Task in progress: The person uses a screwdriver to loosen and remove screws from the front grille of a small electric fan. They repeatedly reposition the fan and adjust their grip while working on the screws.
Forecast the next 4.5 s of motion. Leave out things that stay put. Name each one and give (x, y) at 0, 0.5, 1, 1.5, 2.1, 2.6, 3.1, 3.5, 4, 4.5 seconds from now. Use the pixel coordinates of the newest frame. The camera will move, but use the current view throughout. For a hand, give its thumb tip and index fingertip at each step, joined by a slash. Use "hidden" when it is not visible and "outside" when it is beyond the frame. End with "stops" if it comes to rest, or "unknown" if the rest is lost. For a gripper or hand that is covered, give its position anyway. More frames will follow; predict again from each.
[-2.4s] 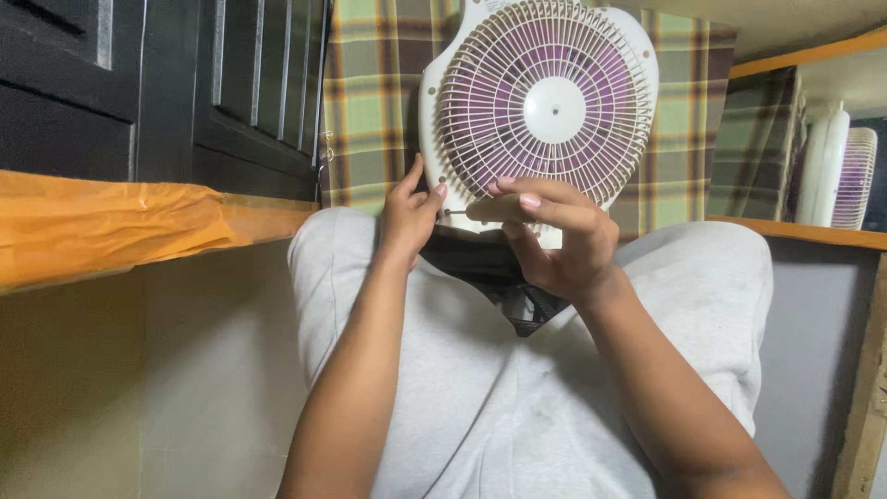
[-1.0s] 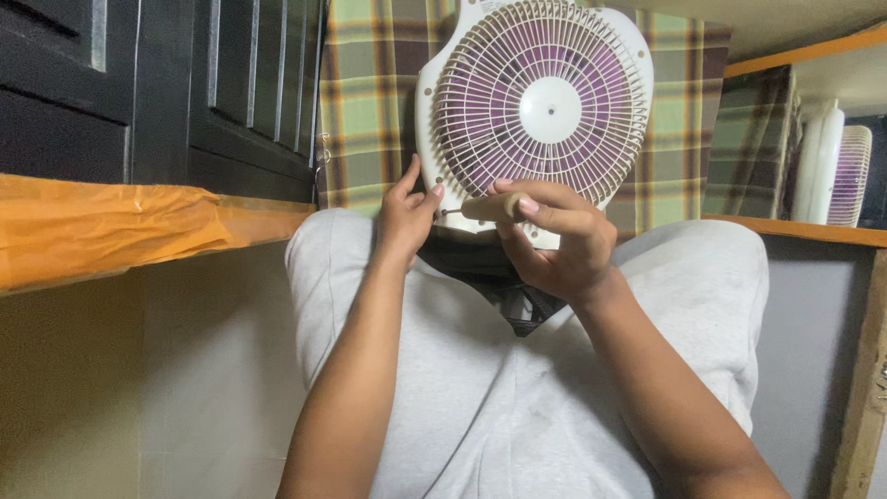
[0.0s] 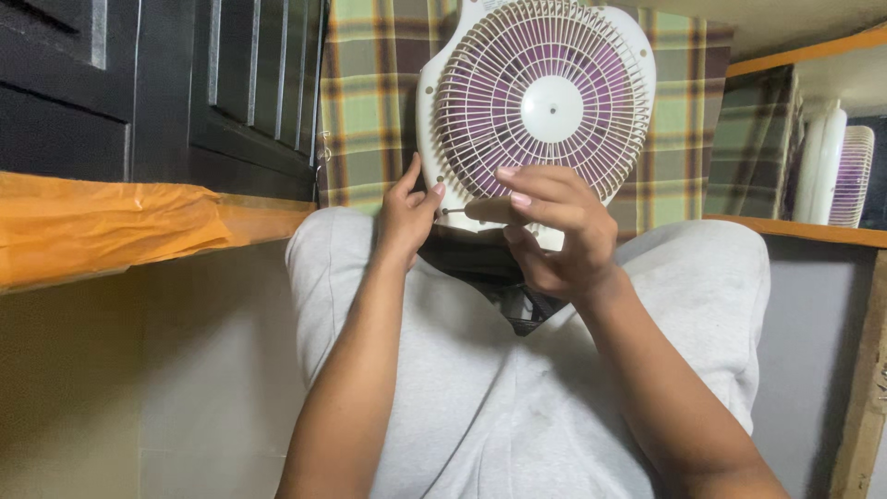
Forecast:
wooden-handled screwdriver: (482, 209) (481, 214) (482, 213) (475, 218) (476, 213) (482, 209) (479, 214) (480, 218) (468, 214) (464, 210)
right hand: (499, 225)/(518, 198) (493, 228)/(510, 208) (486, 226)/(520, 205) (504, 223)/(502, 201) (490, 217)/(506, 200) (497, 220)/(523, 191) (491, 227)/(525, 209) (472, 254)/(516, 211) (474, 222)/(501, 201) (456, 227)/(493, 192)

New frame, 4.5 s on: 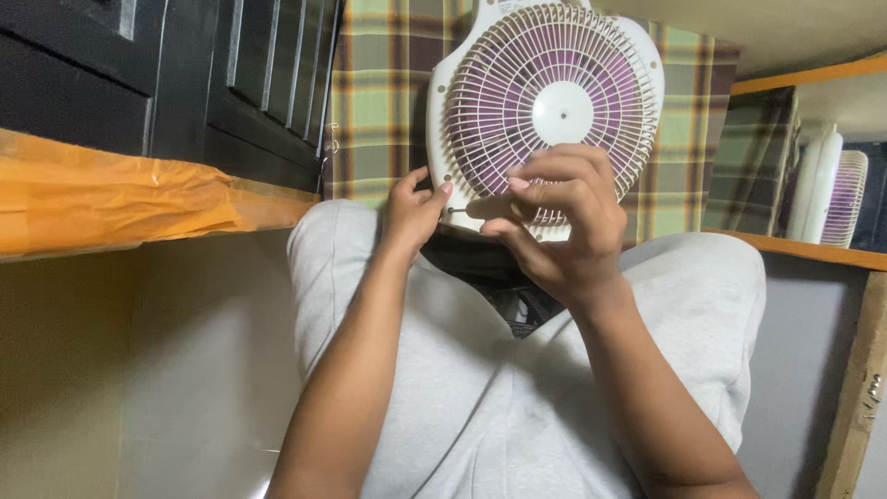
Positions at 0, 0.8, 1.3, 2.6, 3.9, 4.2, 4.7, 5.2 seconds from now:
right hand: (474, 225)/(515, 192) (504, 213)/(524, 183) (516, 235)/(547, 202) (499, 235)/(533, 215) (498, 220)/(528, 193) (487, 227)/(519, 203) (481, 238)/(513, 213) (497, 235)/(496, 212)

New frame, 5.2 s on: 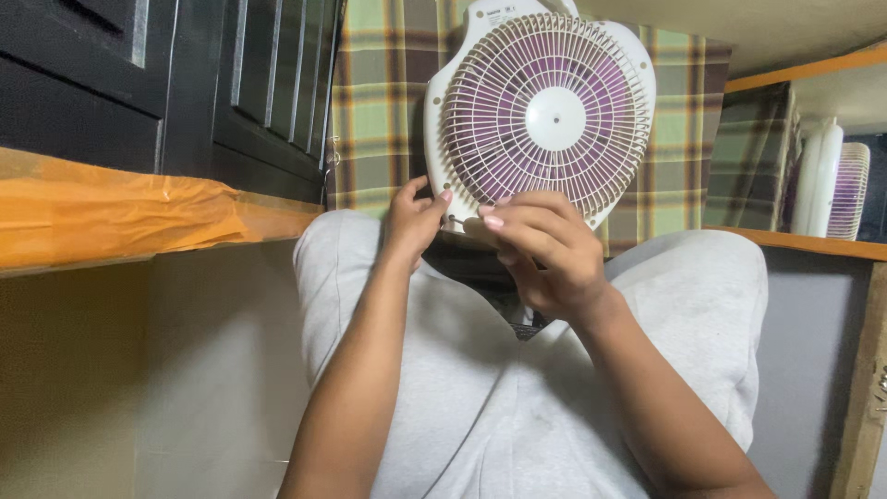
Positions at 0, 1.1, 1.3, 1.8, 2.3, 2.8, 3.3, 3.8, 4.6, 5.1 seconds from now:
wooden-handled screwdriver: (477, 229) (476, 232) (471, 233) (474, 225) (483, 224) (486, 218) (487, 214) (484, 221) stops
right hand: (494, 241)/(491, 219) (489, 263)/(487, 228) (482, 261)/(481, 242) (493, 243)/(487, 228) (491, 241)/(500, 217) (492, 223)/(501, 193) (501, 216)/(506, 194) (489, 233)/(500, 200) (465, 242)/(515, 209) (494, 225)/(504, 211)

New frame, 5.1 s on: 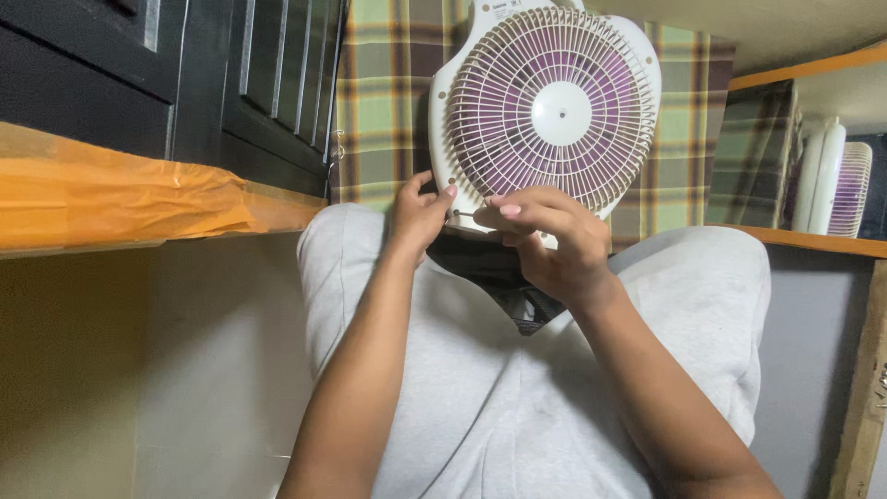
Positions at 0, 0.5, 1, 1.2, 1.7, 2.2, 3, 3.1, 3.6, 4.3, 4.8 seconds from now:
wooden-handled screwdriver: (486, 216) (486, 223) (511, 216) (557, 199) (651, 224) (619, 274) (572, 319) (578, 322) (583, 324) (576, 325) (587, 326)
left hand: (454, 189)/(432, 173) (454, 188)/(434, 172) (457, 188)/(434, 174) (458, 189)/(436, 175) (468, 180)/(450, 173) (453, 175)/(422, 146) (453, 178)/(420, 149) (455, 185)/(417, 148) (461, 182)/(422, 138) (561, 224)/(549, 213) (547, 205)/(540, 199)
right hand: (498, 217)/(508, 202) (492, 239)/(513, 215) (520, 226)/(562, 197) (617, 190)/(666, 157) (745, 160)/(748, 150) (621, 196)/(609, 208) (565, 241)/(562, 247) (571, 239)/(563, 244) (621, 216)/(571, 225) (589, 219)/(555, 235) (589, 229)/(570, 243)

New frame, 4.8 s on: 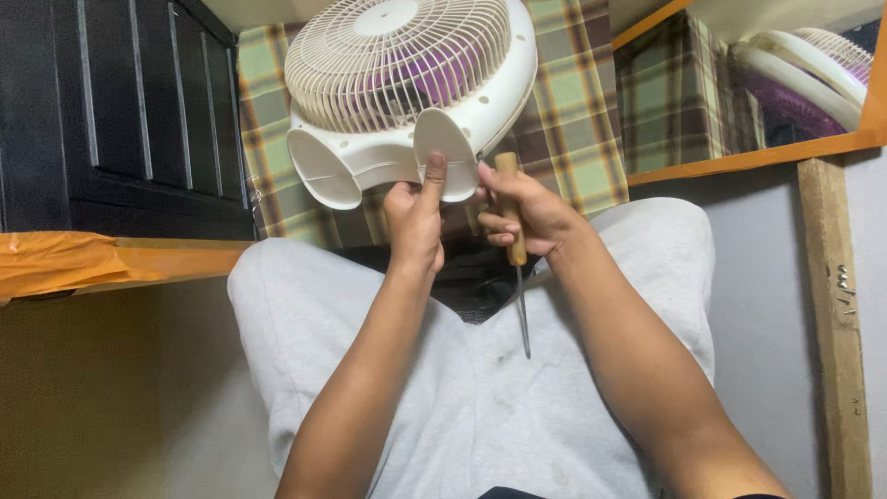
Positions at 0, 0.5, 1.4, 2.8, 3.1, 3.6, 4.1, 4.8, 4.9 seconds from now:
white fan with purple blades: (409, 73) (426, 78) (425, 79) (433, 82) (428, 91) (429, 100) stops
wooden-handled screwdriver: (517, 258) (526, 253) (517, 258) (511, 257) (504, 267) (510, 273) (531, 229) stops
left hand: (434, 158)/(445, 159) (489, 181)/(472, 140) (509, 153)/(515, 128) (496, 159)/(494, 134) (504, 187)/(496, 164) (486, 220)/(477, 213) (454, 230)/(437, 205) (460, 210)/(476, 194) (464, 212)/(478, 197)
right hand: (482, 166)/(478, 187) (507, 167)/(508, 176) (507, 169)/(510, 176) (527, 154)/(498, 175) (504, 182)/(492, 195) (508, 199)/(492, 210) (528, 151)/(525, 165) (520, 153)/(517, 169) (517, 154)/(515, 169)

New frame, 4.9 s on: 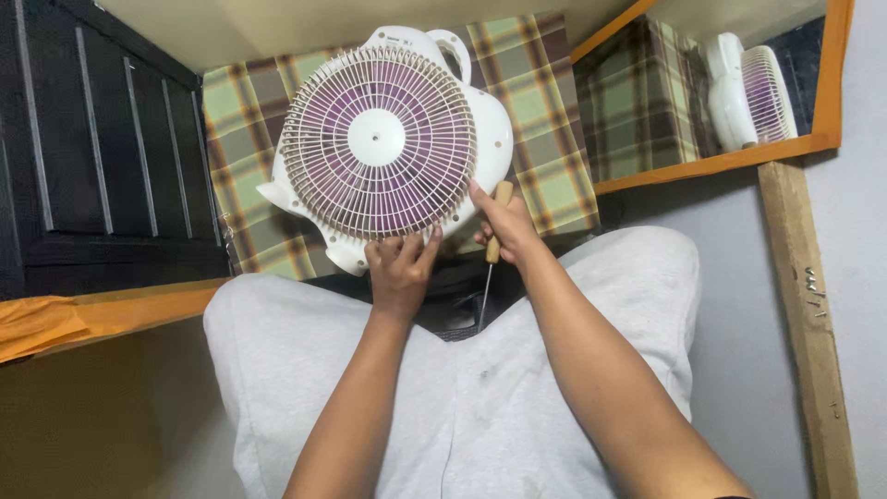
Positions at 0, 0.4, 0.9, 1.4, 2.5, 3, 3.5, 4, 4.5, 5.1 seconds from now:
white fan with purple blades: (385, 144) (384, 142) (379, 146) (375, 152) (383, 147) (382, 138) (386, 143) (379, 135) (397, 130) (400, 134)
wooden-handled screwdriver: (492, 258) (485, 261) (478, 283) (526, 242) (508, 244) (501, 239) (500, 241) (443, 252) (462, 241) (469, 262)
left hand: (424, 247)/(436, 231) (425, 252)/(432, 234) (370, 241)/(368, 242) (335, 239)/(307, 235) (305, 216)/(315, 214) (309, 211)/(323, 209) (309, 214)/(321, 206) (348, 226)/(368, 222) (431, 263)/(444, 269) (390, 231)/(390, 229)
right hand: (473, 185)/(475, 197) (469, 189)/(470, 201) (463, 209)/(464, 221) (512, 167)/(513, 182) (479, 177)/(484, 190) (482, 167)/(479, 184) (485, 164)/(480, 172) (451, 191)/(443, 201) (485, 168)/(459, 185) (478, 190)/(457, 210)

